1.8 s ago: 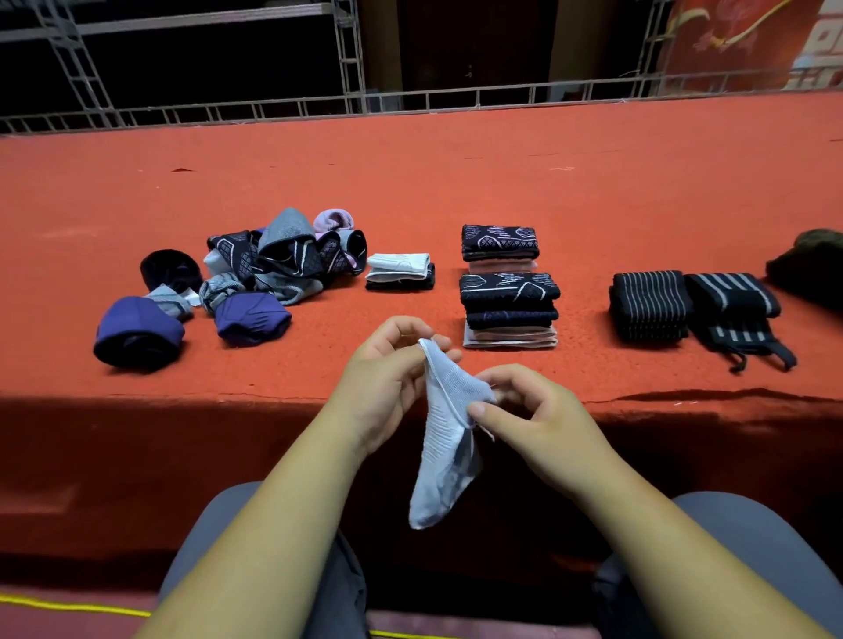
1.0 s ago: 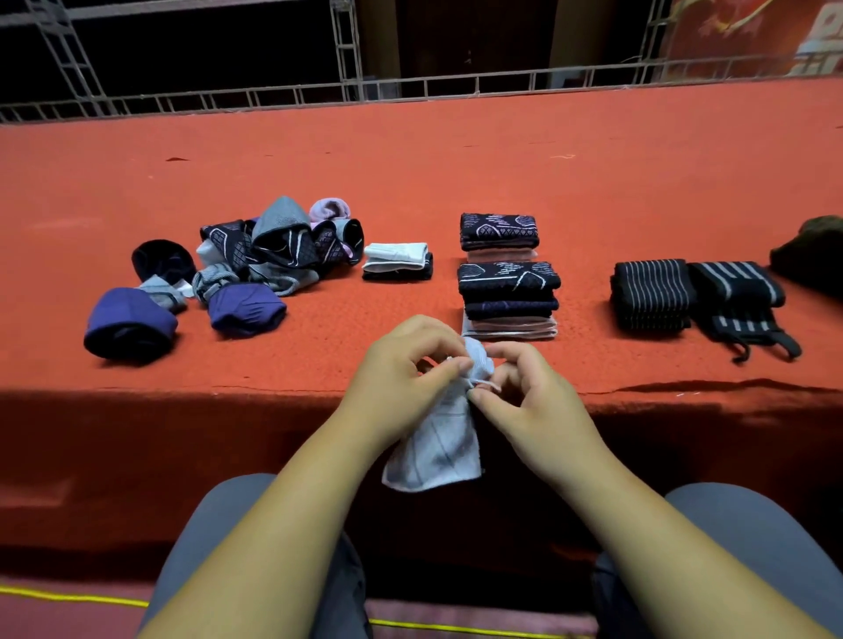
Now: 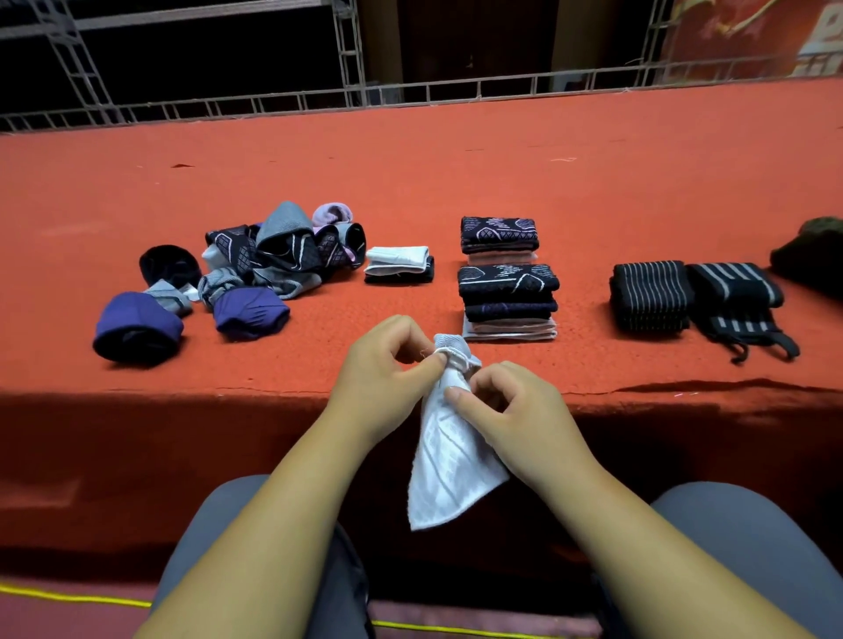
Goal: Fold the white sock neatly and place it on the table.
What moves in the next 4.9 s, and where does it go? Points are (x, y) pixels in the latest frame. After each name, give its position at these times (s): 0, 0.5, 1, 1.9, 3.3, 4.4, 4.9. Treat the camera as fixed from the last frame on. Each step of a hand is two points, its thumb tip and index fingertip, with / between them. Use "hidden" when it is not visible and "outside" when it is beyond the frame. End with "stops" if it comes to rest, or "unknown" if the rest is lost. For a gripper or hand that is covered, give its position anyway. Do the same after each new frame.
white patterned sock: (452, 439) (448, 399) (477, 442) (461, 449) (457, 433) (467, 399) (481, 399)
left hand: (434, 358)/(425, 363) (381, 310)/(391, 320) (445, 356)/(450, 343) (429, 333)/(443, 335) (430, 372)/(433, 363) (443, 358)/(443, 346) (455, 378)/(464, 364)
right hand: (454, 395)/(472, 406) (480, 413)/(492, 405) (477, 379)/(476, 395) (490, 394)/(466, 368) (484, 399)/(478, 397) (499, 372)/(491, 351) (503, 370)/(496, 356)

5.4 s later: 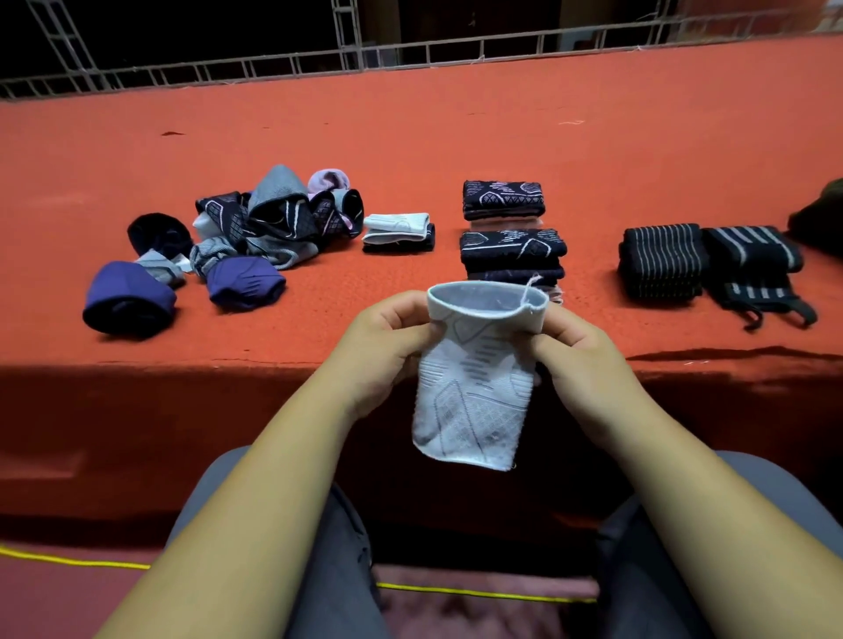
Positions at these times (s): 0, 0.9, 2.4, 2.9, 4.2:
white patterned sock: (478, 375) (479, 356) (479, 345) (476, 326) (373, 211)
left hand: (443, 335)/(453, 318) (455, 331)/(453, 305) (445, 333)/(455, 322) (443, 328)/(440, 317) (332, 237)/(323, 209)
right hand: (519, 345)/(496, 315) (506, 345)/(492, 328) (517, 335)/(505, 299) (508, 331)/(501, 317) (402, 220)/(397, 211)

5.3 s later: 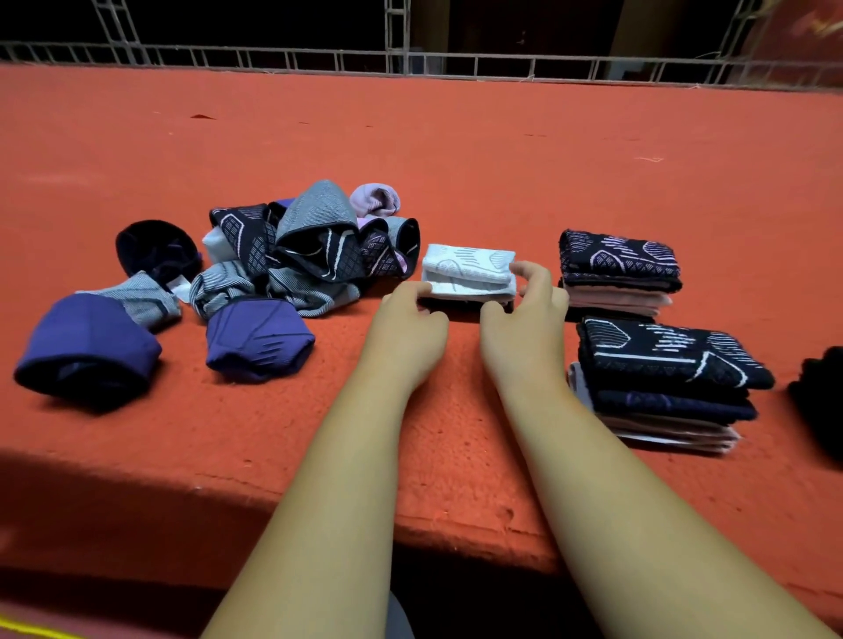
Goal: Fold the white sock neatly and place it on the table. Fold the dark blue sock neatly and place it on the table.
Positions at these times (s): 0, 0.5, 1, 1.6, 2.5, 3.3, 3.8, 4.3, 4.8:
dark blue sock with purple lining: (258, 339) (258, 339) (263, 340) (394, 398) (631, 497) (649, 492) (583, 422) (571, 503) (609, 532)
left hand: (435, 319)/(436, 285) (358, 330)/(377, 296) (248, 366)/(265, 336) (331, 384)/(361, 360) (602, 473)/(593, 409) (640, 476)/(630, 486) (417, 361)/(426, 360) (527, 420)/(521, 388) (570, 458)/(585, 424)
right hand: (500, 307)/(513, 266) (434, 347)/(424, 346) (410, 367)/(409, 370) (492, 433)/(465, 417) (696, 512)/(716, 505) (684, 510)/(701, 491) (726, 470)/(734, 459) (722, 520)/(716, 566) (623, 515)/(639, 520)

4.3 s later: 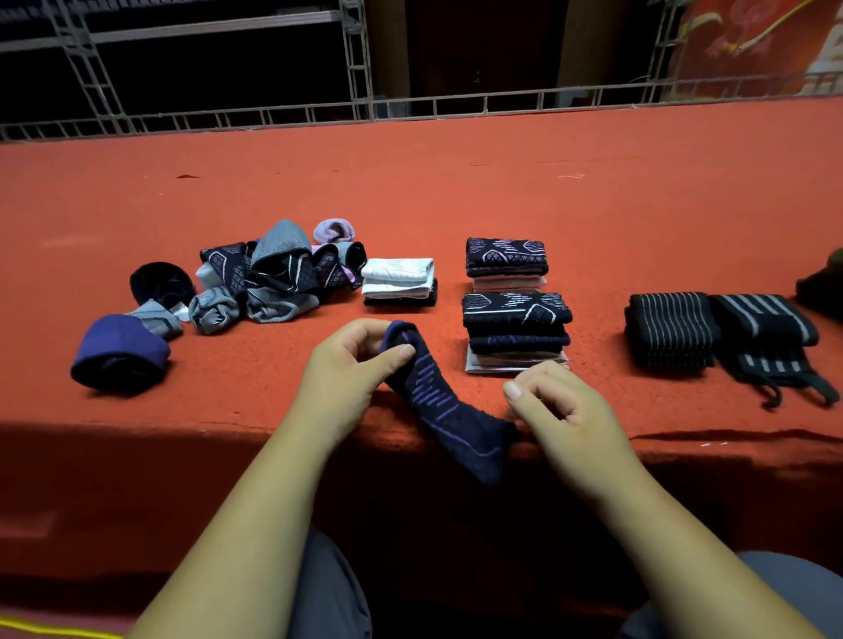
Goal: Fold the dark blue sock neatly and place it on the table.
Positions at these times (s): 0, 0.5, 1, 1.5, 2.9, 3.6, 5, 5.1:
dark blue sock with purple lining: (443, 404) (456, 410) (466, 418) (432, 419) (466, 438) (481, 441) (489, 418) (489, 418)
left hand: (408, 353)/(404, 335) (422, 365)/(429, 344) (459, 371)/(457, 368) (433, 342)/(436, 351) (427, 343)/(431, 356) (434, 355)/(439, 348) (446, 355)/(461, 341) (444, 352)/(459, 340)
right hand: (510, 389)/(516, 420) (468, 403)/(480, 406) (469, 414)/(481, 403) (487, 398)/(487, 389) (487, 421)/(498, 394) (515, 374)/(503, 386) (534, 349)/(522, 353) (533, 350)/(518, 354)

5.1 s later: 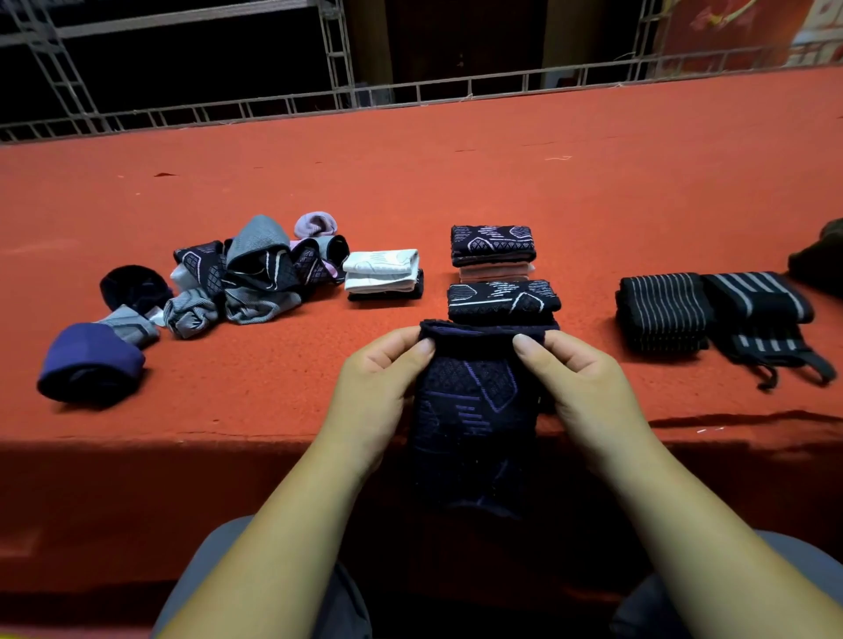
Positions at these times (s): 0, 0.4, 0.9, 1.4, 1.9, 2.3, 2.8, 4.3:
dark blue sock with purple lining: (477, 415) (469, 412) (472, 405) (474, 409) (477, 428) (476, 430) (471, 396) (476, 386)
left hand: (428, 347)/(444, 334) (421, 339)/(427, 332) (434, 365)/(440, 358) (427, 374)/(436, 353) (409, 377)/(421, 369) (447, 400)/(438, 365) (441, 363)/(439, 338) (415, 370)/(436, 358)
right hand: (521, 341)/(506, 345) (498, 369)/(491, 369) (502, 367)/(498, 371) (517, 374)/(498, 360) (542, 392)/(505, 384) (506, 403)/(500, 383) (502, 374)/(491, 366) (543, 381)/(527, 376)

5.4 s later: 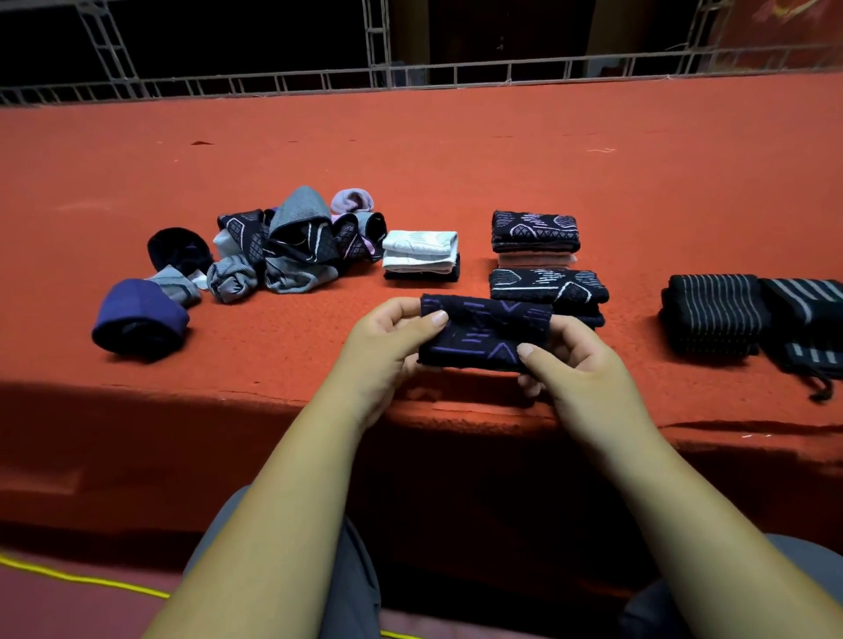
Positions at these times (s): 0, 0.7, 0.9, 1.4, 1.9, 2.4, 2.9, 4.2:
dark blue sock with purple lining: (483, 333) (416, 217) (407, 194) (419, 231) stops
dark blue sock with purple lining: (140, 319) (140, 319) (140, 319) (140, 319) (140, 319) (148, 310) (202, 318) (457, 361)
left hand: (440, 323)/(442, 313) (365, 246)/(363, 227) (363, 238)/(359, 214) (365, 253)/(371, 238) (310, 281)/(325, 271) (161, 343)/(171, 324) (191, 324)/(201, 307) (441, 332)/(441, 345)
right hand: (524, 350)/(519, 328) (449, 226)/(443, 215) (443, 209)/(433, 203) (447, 235)/(448, 240) (389, 286)/(385, 278) (365, 340)/(364, 345) (356, 339)/(354, 345) (441, 380)/(456, 358)

